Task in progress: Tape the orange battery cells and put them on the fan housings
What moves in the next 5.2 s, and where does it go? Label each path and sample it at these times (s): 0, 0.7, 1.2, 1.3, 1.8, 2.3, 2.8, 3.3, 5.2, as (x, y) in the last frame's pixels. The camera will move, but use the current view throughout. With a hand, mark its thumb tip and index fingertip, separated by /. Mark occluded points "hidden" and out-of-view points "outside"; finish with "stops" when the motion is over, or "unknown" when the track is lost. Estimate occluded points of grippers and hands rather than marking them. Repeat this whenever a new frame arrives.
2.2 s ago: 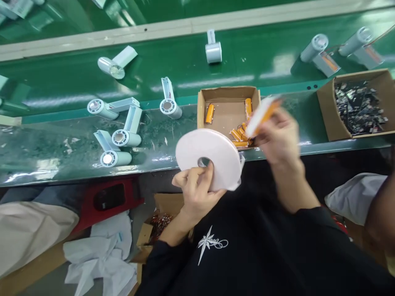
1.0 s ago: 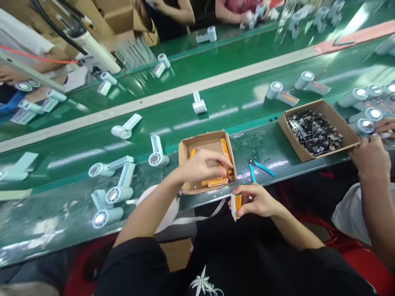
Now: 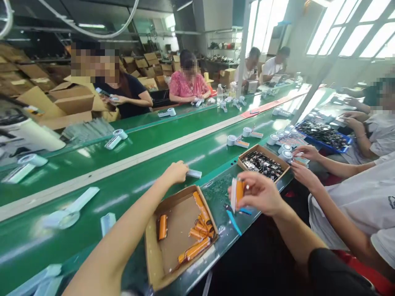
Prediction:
orange battery cell: (238, 193) (192, 169) (198, 162) (203, 165) (182, 204) stops
orange battery cell: (163, 227) (163, 227) (163, 227) (163, 227) (163, 227) (161, 226) (166, 215) (177, 261) hidden
light blue fan housing: (191, 173) (195, 168) (193, 160) (198, 162) (184, 187) stops
left hand: (185, 177)/(187, 176) (193, 162)/(193, 162) (188, 167)/(188, 159) (173, 193)/(173, 184) outside unknown
right hand: (239, 213)/(233, 181) (197, 170)/(195, 165) (201, 166)/(200, 165) (205, 165)/(203, 164) (177, 211)/(176, 201) (159, 242)/(163, 240) (161, 227)/(162, 216) (173, 284)/(167, 260) unknown

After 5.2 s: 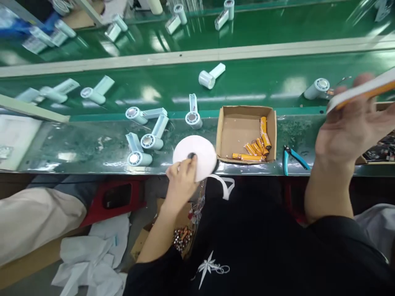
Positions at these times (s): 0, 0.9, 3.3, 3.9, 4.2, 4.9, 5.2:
white tape roll: (194, 159) (197, 150) (187, 148) (212, 149) (219, 150) (225, 145) (224, 137)
orange battery cell: hidden (306, 64) (316, 76) stops
orange battery cell: hidden hidden hidden (258, 142) (265, 150) (264, 145) (266, 142)
light blue fan housing: (193, 114) (250, 95) (306, 82) stops
left hand: (203, 177)/(200, 159) (242, 96)/(245, 100) (213, 165)/(198, 149) (225, 170)/(215, 156) (224, 171)/(222, 157) (228, 164)/(232, 150) (224, 160)/(235, 145)

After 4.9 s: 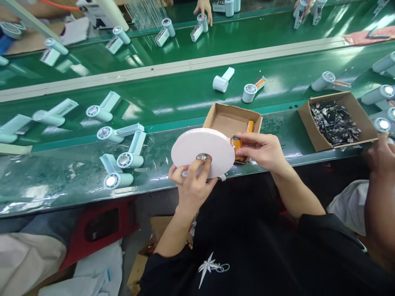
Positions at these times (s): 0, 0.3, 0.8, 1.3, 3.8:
white tape roll: (202, 154) (199, 145) (211, 173) (158, 163) (158, 163)
orange battery cell: (237, 147) (238, 144) (302, 104) (278, 129) (274, 85)
left hand: (210, 171)/(209, 157) (205, 167)/(211, 152) (216, 187)/(213, 172) (218, 106)/(213, 92) unknown
right hand: (230, 155)/(230, 139) (232, 150)/(234, 133) (295, 115)/(307, 97) (274, 130)/(286, 120) (246, 82)/(244, 89)

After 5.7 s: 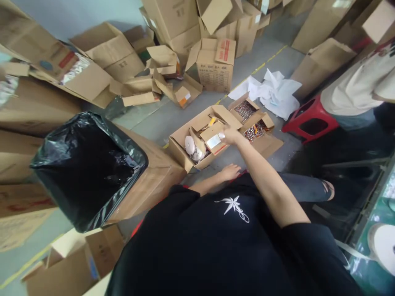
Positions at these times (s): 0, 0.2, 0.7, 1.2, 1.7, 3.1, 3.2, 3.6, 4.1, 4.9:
white tape roll: (384, 247) (384, 247) (384, 247) outside outside outside outside outside outside outside
right hand: (217, 138)/(218, 141) (239, 153)/(241, 156) outside/(324, 291) (359, 280)/(354, 273) outside outside outside outside outside outside

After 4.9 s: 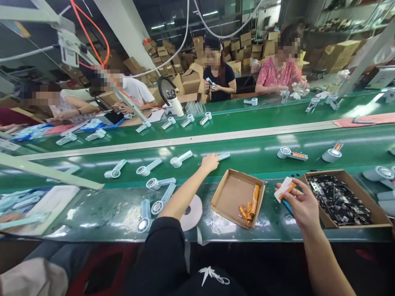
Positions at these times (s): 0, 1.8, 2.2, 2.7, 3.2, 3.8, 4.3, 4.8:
white tape roll: (189, 210) (189, 210) (189, 210) (187, 209) (162, 215) (198, 220) (196, 222) (179, 223)
orange battery cell: (286, 191) hidden (270, 159) stops
orange battery cell: hidden hidden hidden hidden (233, 211) (219, 222) (222, 209) (255, 184)
light blue fan housing: (218, 157) (230, 161) (263, 158) stops
left hand: (220, 162)/(220, 156) (227, 175)/(228, 169) (202, 219)/(200, 209) (201, 225)/(193, 207) (188, 226)/(168, 216) (200, 234)/(208, 220) (216, 230)/(210, 216) (198, 233)/(193, 214)
right hand: (280, 189)/(288, 177) (239, 158)/(238, 158) (245, 166)/(244, 164) (215, 222)/(220, 217) (229, 214)/(233, 205) (227, 215)/(227, 205) (236, 200)/(241, 183) (271, 176)/(278, 166)

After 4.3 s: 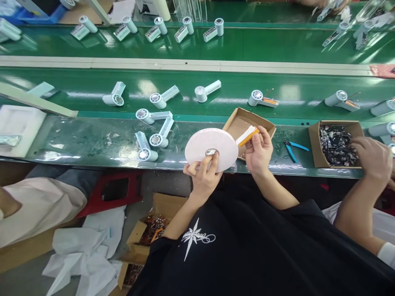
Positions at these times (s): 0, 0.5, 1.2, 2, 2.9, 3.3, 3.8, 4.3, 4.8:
white tape roll: (211, 150) (186, 154) (192, 148) (192, 148) (192, 148) (192, 148) (188, 160) (160, 151) (200, 151)
orange battery cell: (248, 137) (288, 116) (293, 68) (247, 95) (249, 104) (253, 107) stops
light blue fan housing: (161, 134) (161, 134) (227, 100) (239, 105) (242, 103) (244, 101) (241, 104) stops
left hand: (220, 165)/(216, 152) (200, 166)/(195, 151) (221, 109)/(219, 108) (233, 111)/(235, 110) (239, 101)/(240, 103) (240, 99)/(240, 95) (188, 182)/(193, 167) (186, 162)/(168, 152) (210, 168)/(204, 155)
right hand: (250, 137)/(254, 124) (293, 118)/(308, 106) (277, 96)/(290, 80) (244, 107)/(239, 100) (246, 111)/(241, 108) (257, 103)/(255, 98) (250, 157)/(248, 158) (222, 185)/(222, 182) (243, 149)/(248, 146)

